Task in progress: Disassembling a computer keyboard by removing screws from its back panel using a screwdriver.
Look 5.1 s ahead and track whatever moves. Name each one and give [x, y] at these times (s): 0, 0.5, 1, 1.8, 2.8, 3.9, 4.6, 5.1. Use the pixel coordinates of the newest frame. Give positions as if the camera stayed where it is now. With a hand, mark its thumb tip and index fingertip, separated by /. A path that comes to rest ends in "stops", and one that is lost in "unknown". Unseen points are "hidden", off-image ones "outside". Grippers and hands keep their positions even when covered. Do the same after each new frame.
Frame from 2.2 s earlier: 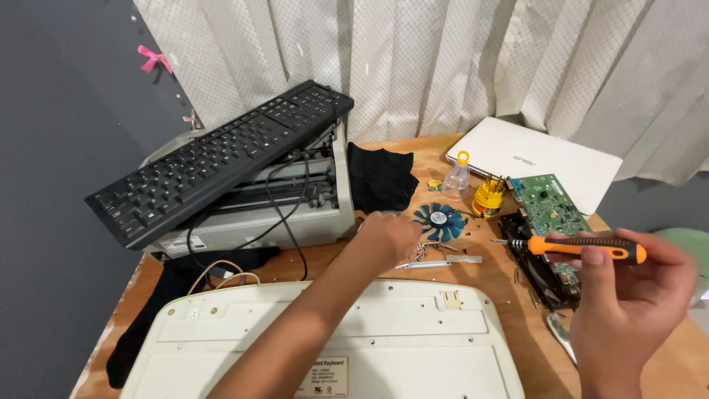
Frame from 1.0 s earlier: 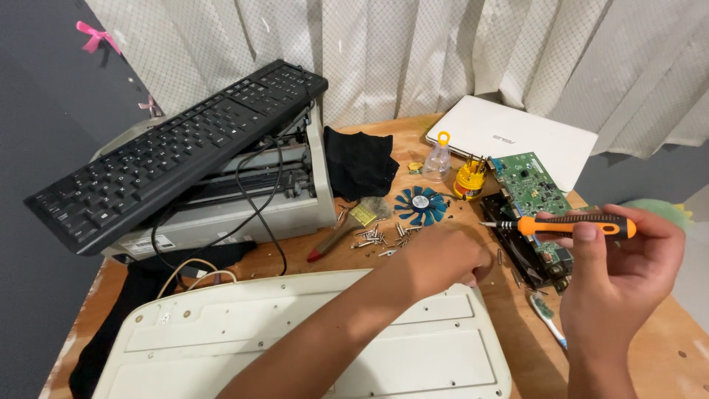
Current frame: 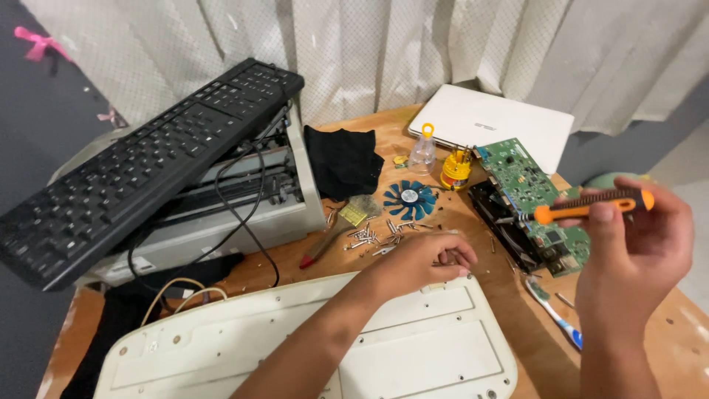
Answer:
orange and black screwdriver: [584, 207] [520, 245] [515, 244] [512, 245] [493, 249] [488, 250] [488, 254] [499, 251]
left hand: [464, 271]/[472, 263] [466, 275]/[470, 277] [465, 275]/[467, 275] [465, 277]/[465, 278] [475, 276]/[485, 262] [472, 271]/[487, 255] [479, 271]/[482, 257] [478, 272]/[481, 259]
right hand: [605, 197]/[629, 187] [521, 241]/[543, 229] [514, 243]/[536, 228] [509, 246]/[532, 228] [511, 249]/[508, 228] [504, 256]/[496, 229] [503, 265]/[490, 239] [489, 255]/[507, 239]

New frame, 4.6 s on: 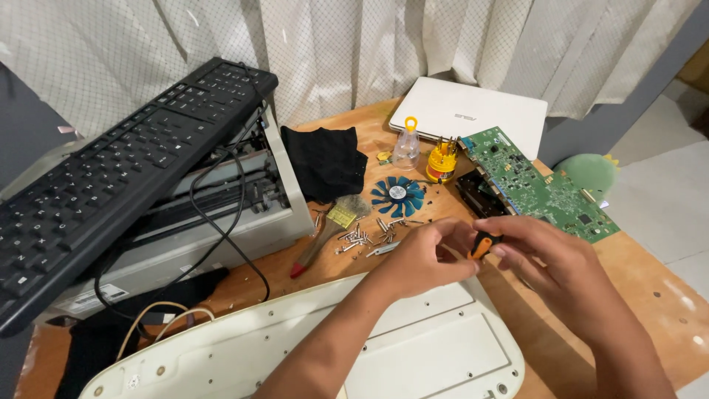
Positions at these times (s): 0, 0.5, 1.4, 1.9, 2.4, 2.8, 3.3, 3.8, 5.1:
orange and black screwdriver: [483, 245] [494, 241] [501, 240] [486, 244] [488, 245] [485, 247] [492, 239] [486, 239] [493, 238]
right hand: [499, 254]/[484, 229] [485, 246]/[501, 228] [489, 256]/[519, 226] [501, 254]/[489, 222] [475, 256]/[500, 236] [504, 257]/[491, 229] [482, 252]/[506, 220] [497, 255]/[495, 218] [478, 249]/[494, 219]

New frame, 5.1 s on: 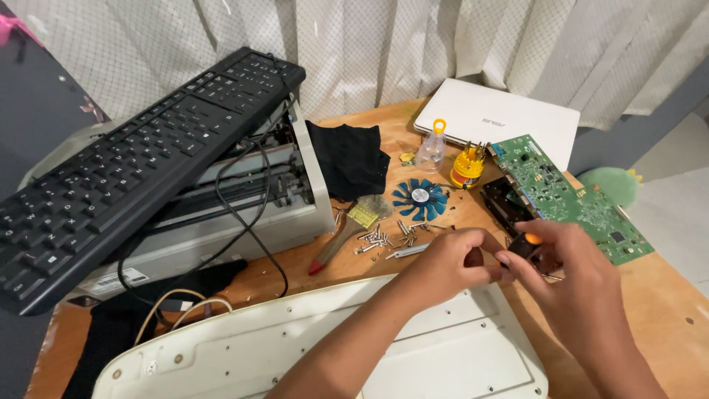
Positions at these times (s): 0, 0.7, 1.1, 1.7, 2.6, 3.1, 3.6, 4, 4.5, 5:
orange and black screwdriver: [522, 248] [514, 250] [508, 251] [526, 246] [578, 243] [581, 243] [584, 244] [566, 262] [565, 262] [562, 281]
left hand: [503, 274]/[505, 264] [503, 271]/[489, 266] [503, 273]/[493, 267] [508, 273]/[514, 267] [374, 239]/[395, 237] [397, 230]/[400, 229] [393, 232]/[396, 223] [518, 260]/[512, 257] [509, 350]/[509, 276] [477, 385]/[485, 281]
right hand: [505, 258]/[524, 228] [499, 261]/[522, 236] [515, 262]/[505, 226] [513, 258]/[542, 234] [577, 245]/[625, 226] [578, 245]/[625, 227] [582, 245]/[630, 229] [535, 257]/[529, 245] [532, 250]/[529, 245] [502, 312]/[495, 310]

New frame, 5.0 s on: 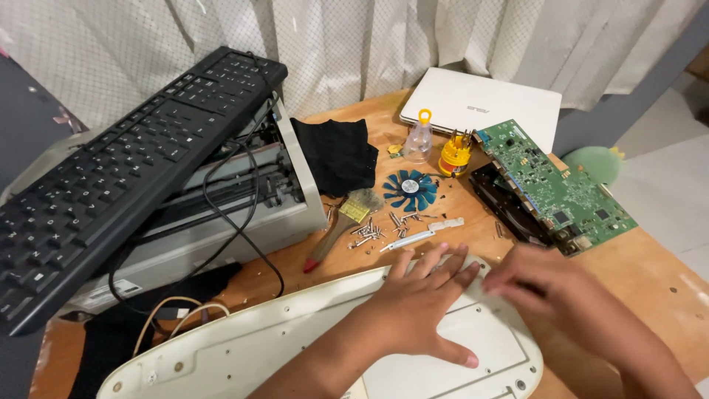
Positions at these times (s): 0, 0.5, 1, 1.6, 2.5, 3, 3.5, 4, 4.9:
orange and black screwdriver: [551, 259] [549, 280] [547, 303] [524, 272] [521, 275] [528, 281] [542, 277] [541, 277] [618, 272]
left hand: [475, 366]/[477, 264] [476, 367]/[475, 265] [477, 371]/[477, 266] [478, 370]/[489, 273] [477, 370]/[488, 276] [479, 371]/[485, 277] [484, 318]/[486, 304] [486, 319]/[480, 312] [491, 301]/[490, 302]
right hand: [496, 294]/[488, 292] [506, 333]/[473, 314] [548, 304]/[550, 267] [514, 282]/[544, 241] [511, 286]/[535, 236] [516, 294]/[549, 250] [537, 281]/[572, 244] [536, 282]/[571, 245] [613, 269]/[675, 248]

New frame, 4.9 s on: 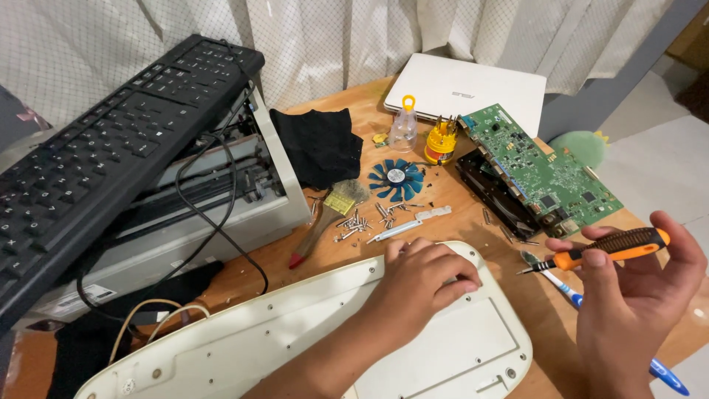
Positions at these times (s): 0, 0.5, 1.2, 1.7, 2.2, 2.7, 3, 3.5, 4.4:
orange and black screwdriver: [600, 249] [595, 250] [523, 266] [513, 280] [489, 268] [494, 275] [495, 269] [499, 269] [517, 280]
left hand: [475, 285]/[474, 287] [478, 300]/[469, 294] [465, 299]/[468, 296] [463, 300]/[463, 293] [481, 302]/[473, 272] [479, 296]/[478, 279] [477, 299]/[480, 281] [471, 299]/[483, 275] [470, 294]/[480, 283]
right hand: [595, 247]/[656, 222] [589, 251]/[646, 224] [511, 280]/[550, 236] [504, 296]/[529, 259] [476, 289]/[494, 239] [525, 281]/[501, 260] [500, 273]/[503, 253] [505, 276]/[524, 269] [539, 295]/[526, 275]

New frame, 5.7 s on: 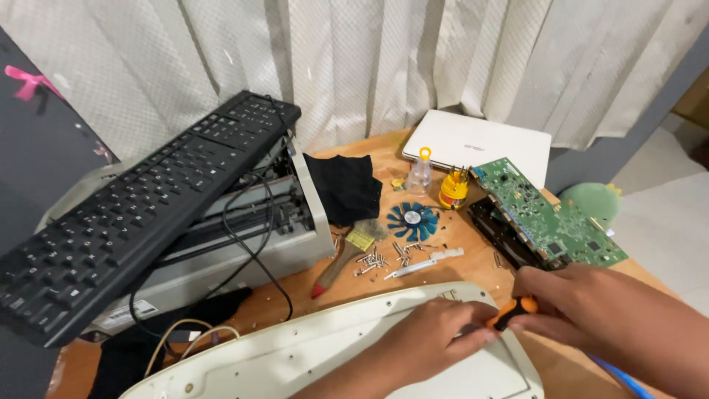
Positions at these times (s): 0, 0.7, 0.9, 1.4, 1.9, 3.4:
orange and black screwdriver: [508, 315] [496, 312] [492, 310] [504, 316] [499, 320] [520, 315]
left hand: [494, 334]/[500, 325] [490, 336]/[486, 332] [491, 332]/[487, 335] [487, 337]/[478, 338] [486, 338]/[487, 335] [487, 325]/[490, 305]
right hand: [513, 324]/[533, 312] [510, 331]/[484, 291] [510, 315]/[477, 287] [501, 331]/[512, 303] [528, 341]/[496, 312] [518, 336]/[538, 292]

